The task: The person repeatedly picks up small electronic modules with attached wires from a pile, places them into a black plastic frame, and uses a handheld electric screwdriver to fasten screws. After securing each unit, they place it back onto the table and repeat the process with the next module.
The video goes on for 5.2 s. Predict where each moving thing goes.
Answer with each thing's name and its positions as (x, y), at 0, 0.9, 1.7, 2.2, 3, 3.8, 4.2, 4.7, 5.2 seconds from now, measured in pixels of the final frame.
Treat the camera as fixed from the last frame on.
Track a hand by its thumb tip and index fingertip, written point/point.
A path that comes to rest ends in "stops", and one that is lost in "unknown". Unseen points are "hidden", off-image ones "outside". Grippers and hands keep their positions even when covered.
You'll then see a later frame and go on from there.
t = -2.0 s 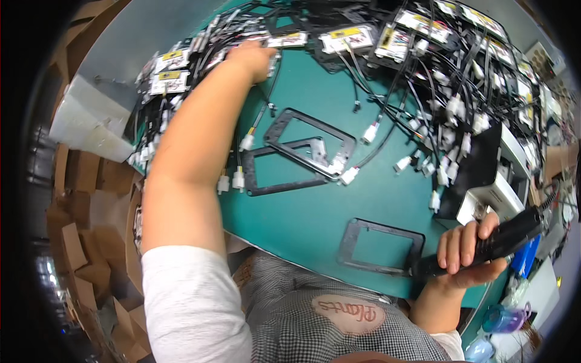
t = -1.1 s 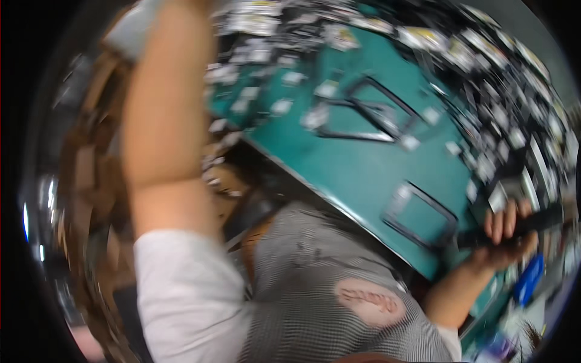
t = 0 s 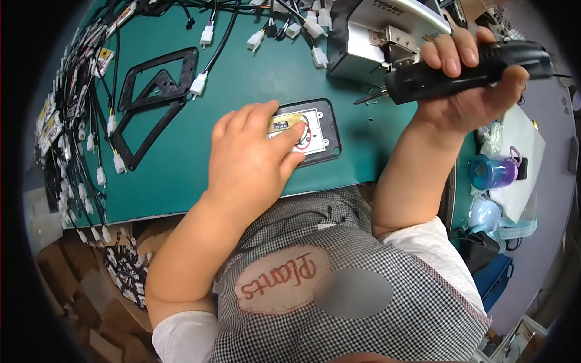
black electric screwdriver: (468, 71) (500, 78) (449, 80) (429, 64) (502, 69) (431, 107) (436, 114) (504, 76) (488, 72)

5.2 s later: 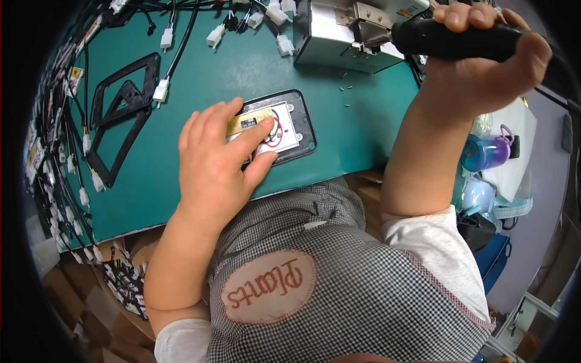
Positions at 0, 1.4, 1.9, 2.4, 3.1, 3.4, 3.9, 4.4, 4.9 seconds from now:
black electric screwdriver: (477, 44) (185, 167) outside (441, 24) (448, 20) (434, 17) (297, 37) (286, 44) (294, 49)
white wired module with yellow label: (263, 131) hidden (255, 132) (193, 108) hidden hidden hidden hidden hidden
black plastic frame: (268, 131) hidden (260, 126) (194, 103) hidden hidden hidden hidden hidden
left hand: (261, 157)/(265, 123) (234, 170)/(216, 114) (235, 170)/(229, 121) (138, 156)/(117, 106) outside outside (67, 87)/(65, 75) unknown

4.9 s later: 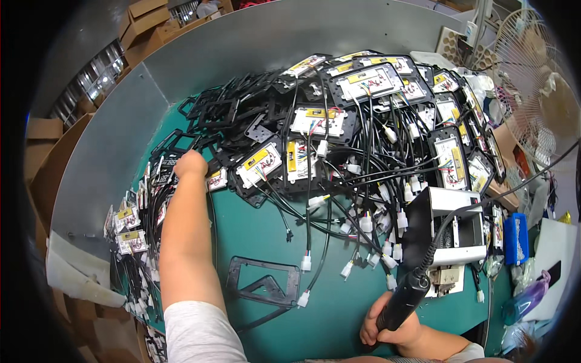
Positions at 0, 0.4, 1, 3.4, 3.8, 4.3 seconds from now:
black electric screwdriver: (399, 304) (404, 316) (428, 318) (430, 312) stops
black plastic frame: (205, 148) (198, 158) (183, 174) (357, 329) stops
left hand: (196, 160)/(190, 157) (183, 159)/(182, 162) (180, 185)/(174, 184) (232, 297)/(222, 279) (159, 250)/(167, 223) (98, 228)/(80, 200)
right hand: (379, 340)/(374, 313) (383, 349)/(377, 323) (415, 344)/(404, 314) (453, 310)/(431, 284) (447, 313)/(429, 285) (436, 325)/(422, 297)

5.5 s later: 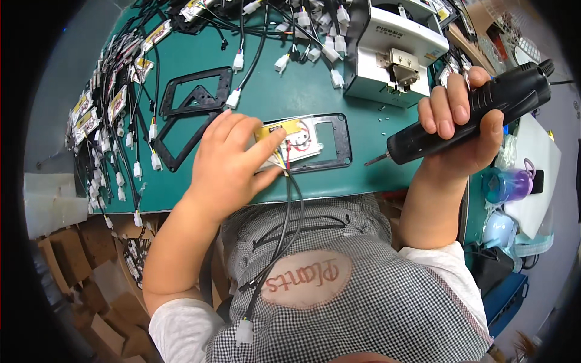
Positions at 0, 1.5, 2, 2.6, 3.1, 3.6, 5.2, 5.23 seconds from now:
black electric screwdriver: (470, 113) (496, 43) (467, 125) (476, 155) (460, 154) (447, 127) (374, 190) (371, 190)
black plastic frame: (304, 143) (315, 145) (319, 145) (308, 143) (308, 143) (320, 144) (312, 142) (311, 142)
white wired module with yellow label: (286, 140) (312, 143) (316, 144) (309, 143) (309, 143) (319, 143) stops
left hand: (271, 168)/(280, 134) (295, 170)/(303, 141) (296, 169)/(305, 140) (321, 166)/(324, 135) (338, 175)/(338, 181) (321, 165)/(325, 144) (329, 166)/(330, 144) (329, 166)/(330, 144)
right hand: (505, 122)/(479, 69) (508, 15)/(498, 9) (464, 129)/(469, 97) (533, 218)/(521, 121) (531, 199)/(502, 108) (471, 153)/(454, 84) (330, 212)/(335, 153) (329, 210)/(335, 153)

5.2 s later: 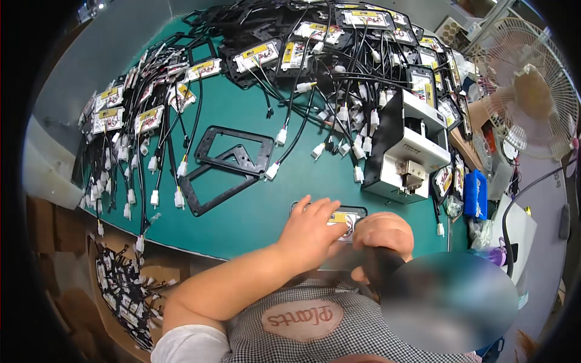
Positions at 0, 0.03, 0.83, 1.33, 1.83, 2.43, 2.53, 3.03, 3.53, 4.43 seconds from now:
black electric screwdriver: (386, 268) (384, 268) (483, 222) (453, 219) (461, 245) (448, 243) (447, 245) (427, 229) (438, 226) (449, 249)
left hand: (339, 244)/(343, 227) (339, 244)/(343, 227) (332, 242)/(339, 226) (330, 241)/(340, 225) (362, 242)/(365, 229) (359, 253)/(363, 243) (343, 241)/(350, 224) (318, 236)/(326, 223) (317, 234)/(326, 224) (358, 247)/(360, 237)
right hand: (349, 281)/(365, 241) (348, 280)/(364, 240) (493, 232)/(487, 195) (449, 219)/(453, 200) (495, 271)/(488, 221) (488, 267)/(472, 222) (481, 268)/(465, 220) (439, 253)/(420, 205) (457, 247)/(440, 206) (486, 283)/(476, 230)

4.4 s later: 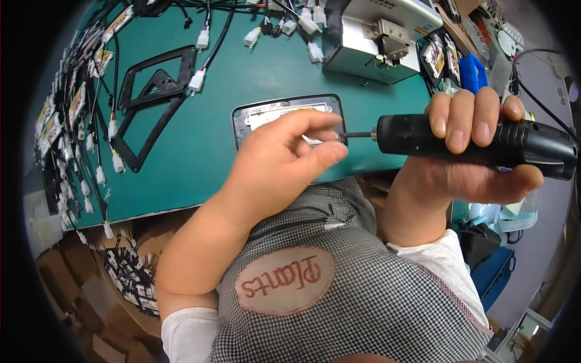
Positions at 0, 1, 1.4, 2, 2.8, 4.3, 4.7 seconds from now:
black electric screwdriver: (477, 141) (377, 136) (298, 122) (307, 95) (466, 82) (409, 51) (406, 54)
black plastic frame: (290, 123) (291, 128) (280, 125) (284, 127) (283, 136) hidden hidden
white wired module with yellow label: (288, 121) (290, 126) (277, 121) (282, 123) (282, 136) hidden hidden
left hand: (330, 147)/(331, 133) (256, 156)/(254, 132) (262, 155)/(256, 132) (267, 154)/(260, 129) (264, 175)/(270, 121) (115, 15)/(109, 16) (133, 13)/(120, 24)
right hand: (534, 207)/(519, 111) (476, 224)/(394, 61) (336, 209)/(278, 72) (309, 143)/(292, 58) (522, 128)/(460, 37) (438, 82)/(381, 49) (421, 89)/(368, 52)

